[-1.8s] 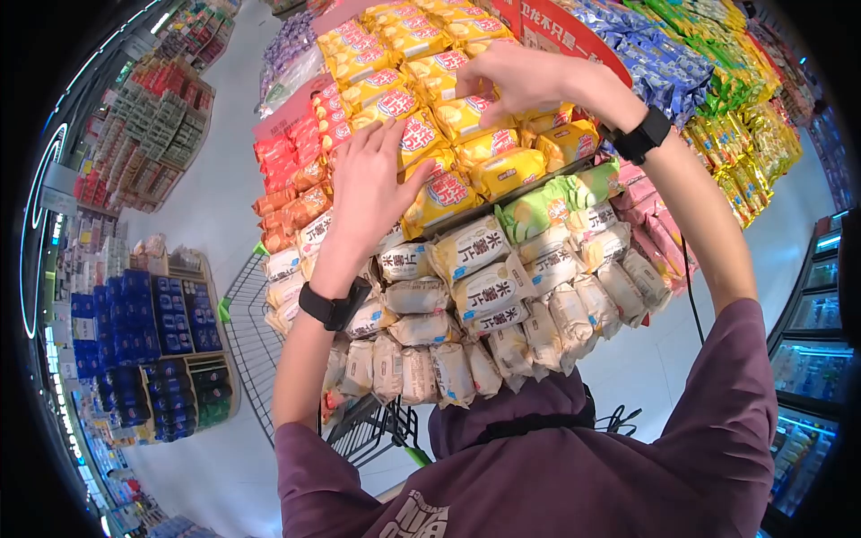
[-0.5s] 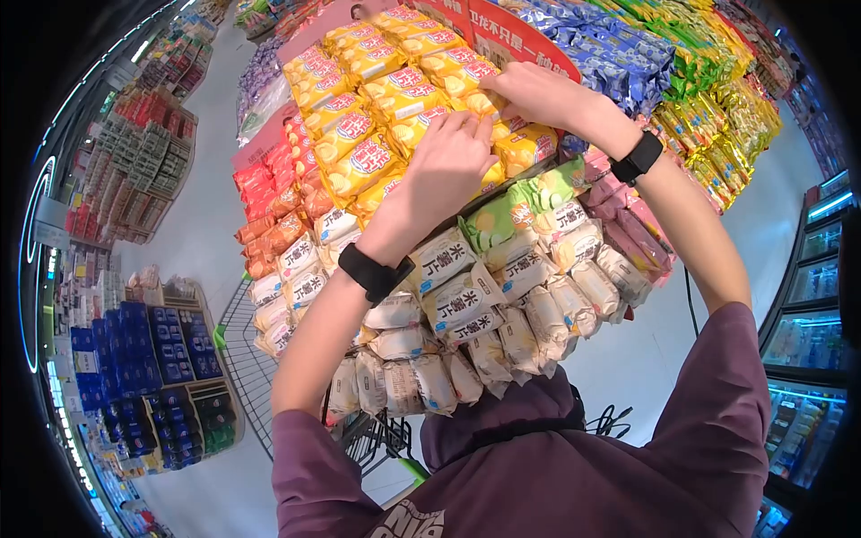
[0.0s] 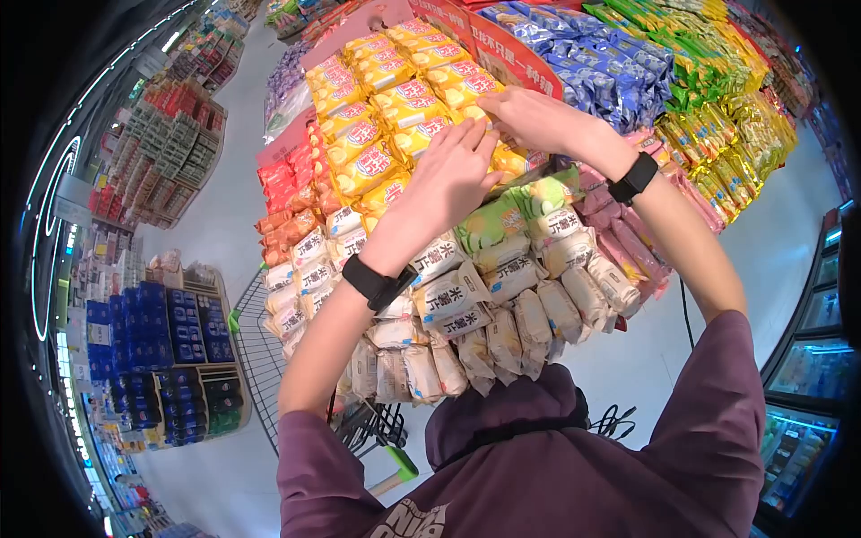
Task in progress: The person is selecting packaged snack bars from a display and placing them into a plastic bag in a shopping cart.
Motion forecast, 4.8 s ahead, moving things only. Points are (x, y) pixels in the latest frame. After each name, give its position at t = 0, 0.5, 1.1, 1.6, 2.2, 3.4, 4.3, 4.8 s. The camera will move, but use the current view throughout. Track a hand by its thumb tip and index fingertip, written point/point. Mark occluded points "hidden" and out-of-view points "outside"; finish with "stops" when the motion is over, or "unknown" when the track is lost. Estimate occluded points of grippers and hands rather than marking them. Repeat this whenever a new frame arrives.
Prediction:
wire shopping cart with green corners: (269, 356) (269, 356) (269, 356) (269, 356) (287, 437) (286, 425) (302, 413) (310, 412)
clear plastic bag of blue, pink and yellow snacks: hidden hidden hidden (346, 379) (346, 379) (346, 379) (358, 364) (350, 368)
left hand: (498, 169)/(493, 131) (472, 288)/(469, 262) (488, 416)/(490, 404) (442, 458)/(442, 450) (330, 499)/(321, 488) (312, 430)/(311, 426) (345, 377)/(345, 369) (349, 383)/(342, 373)
right hand: (503, 127)/(493, 113) (575, 233)/(560, 215) (508, 420)/(493, 409) (460, 457)/(450, 446) (377, 501)/(346, 476) (363, 463)/(361, 455) stops

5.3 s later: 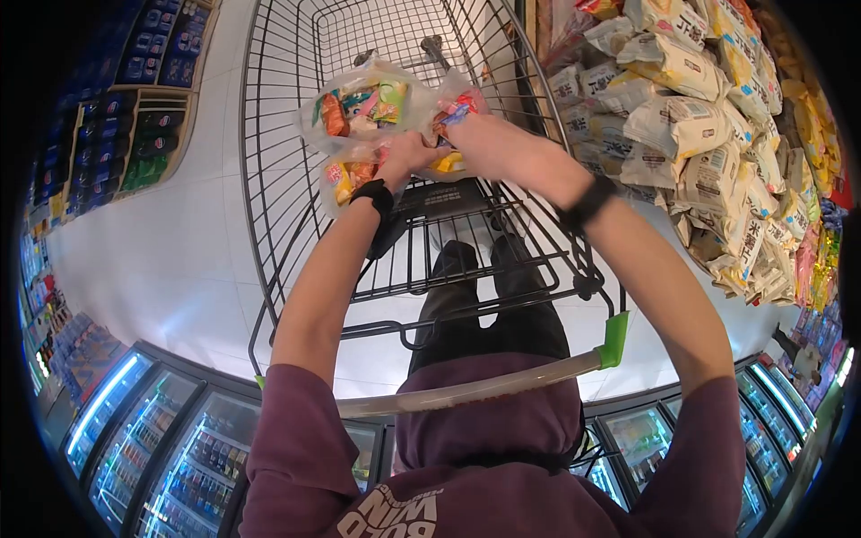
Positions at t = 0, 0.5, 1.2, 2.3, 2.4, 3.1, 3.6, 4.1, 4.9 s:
red potato chip packet: hidden hidden hidden (459, 102) (458, 107) (466, 109) (457, 116) (416, 101) (589, 338)
clear plastic bag of blue, pink and yellow snacks: (457, 128) (461, 132) (460, 136) (463, 139) (465, 136) (462, 137) (458, 141) (453, 147) (602, 286)
left hand: (448, 153)/(424, 152) (416, 175)/(424, 162) (421, 184)/(419, 185) (431, 177)/(429, 169) (431, 175)/(428, 166) (423, 189)/(417, 184) (438, 182)/(424, 174) (445, 140)/(409, 108) (547, 396)/(555, 284)
right hand: (474, 157)/(460, 146) (466, 167)/(462, 161) (448, 134)/(457, 116) (467, 136)/(470, 128) (476, 142)/(467, 133) (464, 144)/(486, 112) (460, 135)/(472, 120) (420, 134)/(444, 113) (577, 428)/(639, 257)

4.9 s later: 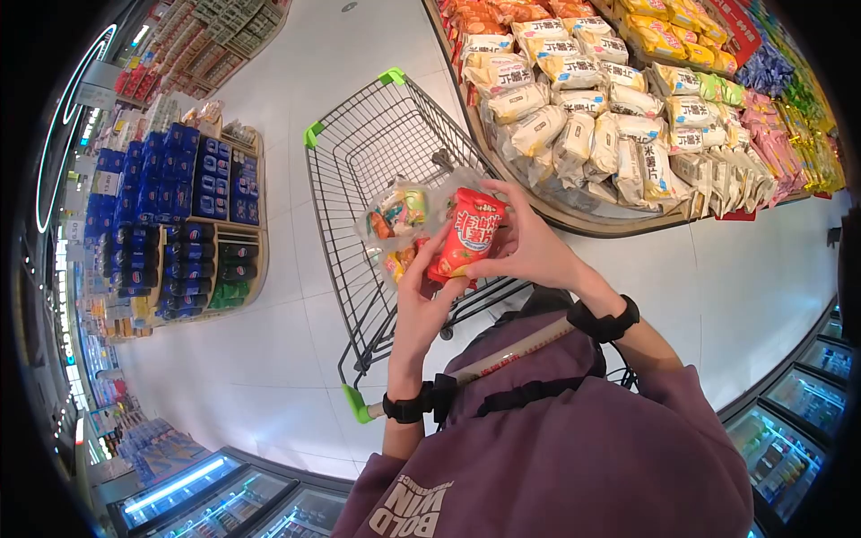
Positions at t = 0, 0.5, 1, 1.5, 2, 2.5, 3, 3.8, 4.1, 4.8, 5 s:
red potato chip packet: (467, 235) (467, 278) (470, 266) (476, 273) (483, 274) (478, 273) (467, 259) (459, 251) (462, 255) (468, 270) (469, 269)
left hand: (471, 276)/(448, 224) (467, 302)/(445, 260) (411, 274)/(432, 250) (421, 279)/(435, 281) (423, 278)/(437, 285) (413, 280)/(427, 284) (411, 276)/(435, 278) (407, 280)/(423, 296) (406, 280)/(424, 291) (414, 280)/(430, 293) (414, 282)/(428, 291)
right hand: (472, 271)/(478, 198) (485, 238)/(485, 240) (509, 223)/(512, 229) (517, 227)/(519, 235) (520, 228)/(526, 243) (526, 224)/(525, 244) (515, 225)/(501, 245) (513, 222)/(515, 246) (516, 229)/(515, 250) (512, 225)/(517, 246) (511, 221)/(516, 241)

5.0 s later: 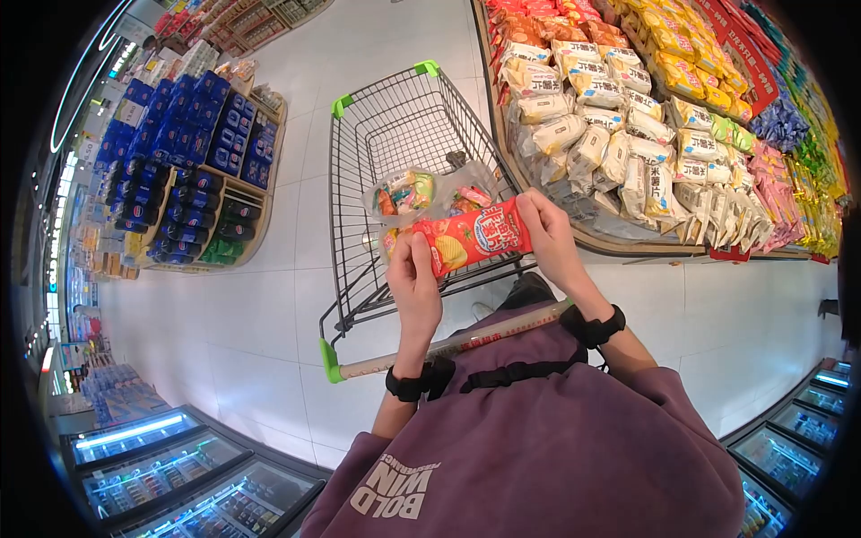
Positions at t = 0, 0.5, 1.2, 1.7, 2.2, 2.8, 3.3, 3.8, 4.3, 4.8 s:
wire shopping cart with green corners: (413, 196) (413, 196) (413, 196) (413, 196) (413, 196) (413, 196) (413, 196) (369, 153) (370, 132) (388, 99)
red potato chip packet: (474, 235) (481, 244) (536, 222) (589, 211) (604, 200) (561, 175) (568, 94) (518, 80) (525, 78) (556, 55)
left hand: (420, 236)/(431, 248) (487, 266)/(467, 230) (534, 250)/(520, 206) (592, 228)/(577, 198) (606, 223)/(591, 186) (545, 202)/(557, 157) (513, 245)/(509, 208) (463, 236)/(478, 214) (456, 211)/(469, 190) (473, 174)/(481, 154)
right hand: (519, 199)/(521, 221) (512, 227)/(514, 213) (555, 245)/(560, 192) (600, 195)/(599, 163) (618, 205)/(615, 161) (568, 194)/(573, 153) (569, 96)/(595, 79) (516, 84)/(541, 74) (522, 83)/(550, 76) (554, 60)/(580, 59)

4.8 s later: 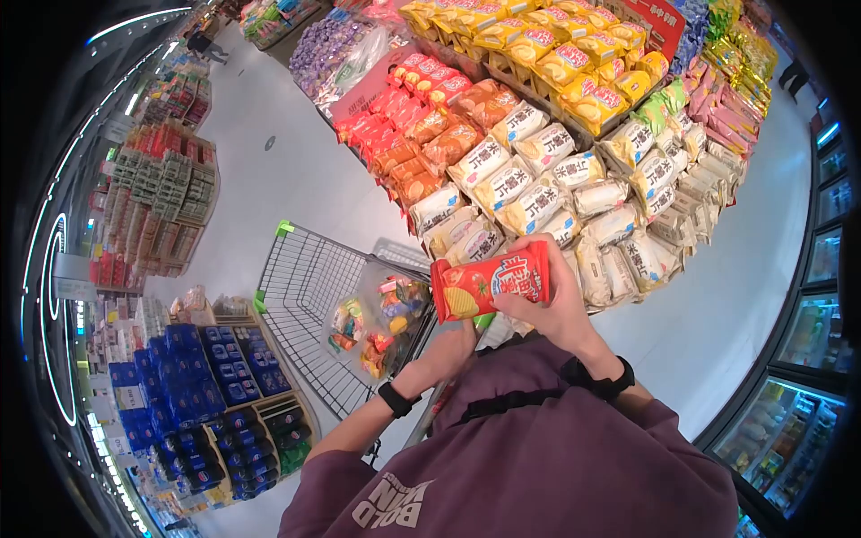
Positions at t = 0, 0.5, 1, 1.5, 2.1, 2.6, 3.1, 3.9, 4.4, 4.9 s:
wire shopping cart with green corners: (347, 316) (342, 286) (331, 257) (329, 243) stops
red potato chip packet: (491, 281) (453, 213) (350, 174) (361, 164) (346, 196) (333, 198) (337, 203) (330, 192) (327, 192) (357, 194)
left hand: (472, 352)/(465, 329) (458, 350)/(453, 324) (426, 324)/(421, 298) (408, 303)/(404, 284) (352, 243)/(358, 218) (320, 218)/(343, 217) (323, 222)/(334, 231) (316, 214)/(333, 220) (319, 207)/(329, 201) (370, 223)/(356, 189)
right hand: (496, 302)/(513, 252) (463, 254)/(487, 193) (374, 203)/(387, 150) (379, 183)/(399, 143) (351, 219)/(358, 168) (353, 174)/(358, 169) (372, 169)/(388, 174) (364, 173)/(377, 194) (357, 177)/(374, 195) (413, 188)/(406, 182)

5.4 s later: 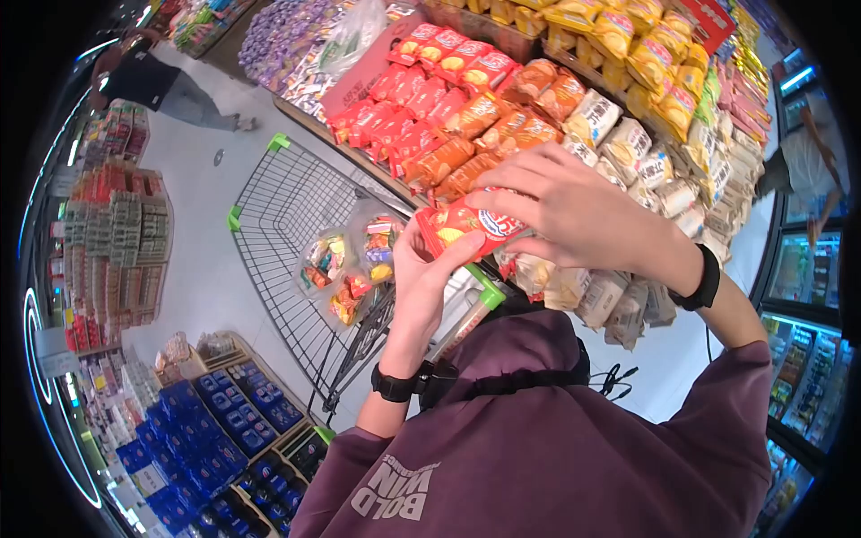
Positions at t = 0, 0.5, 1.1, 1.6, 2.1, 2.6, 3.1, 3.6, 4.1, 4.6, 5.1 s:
wire shopping cart with green corners: (326, 258) (326, 258) (326, 258) (326, 258) (326, 258) (326, 258) (340, 278) (341, 275) (347, 280) (348, 281) (359, 289)
red potato chip packet: (468, 225) (402, 163) (379, 89) (384, 78) (381, 75) (367, 88) (379, 78) stops
left hand: (478, 236)/(459, 218) (392, 179)/(400, 178) (383, 99)/(371, 81) (381, 102)/(374, 78) (388, 100)/(379, 78) (363, 275)/(349, 254) (388, 345)/(363, 337) (371, 347)/(364, 350) (374, 351)/(364, 353) (377, 352)/(361, 348) (378, 350)/(358, 348)
right hand: (520, 244)/(479, 196) (429, 143)/(405, 130) (392, 73)/(374, 68) (395, 65)/(386, 60) (403, 60)/(394, 60) (387, 76)/(383, 79) (332, 221)/(328, 213) (371, 325)/(380, 313) (355, 331)/(368, 312) (306, 371)/(307, 357) (496, 322)/(492, 300)

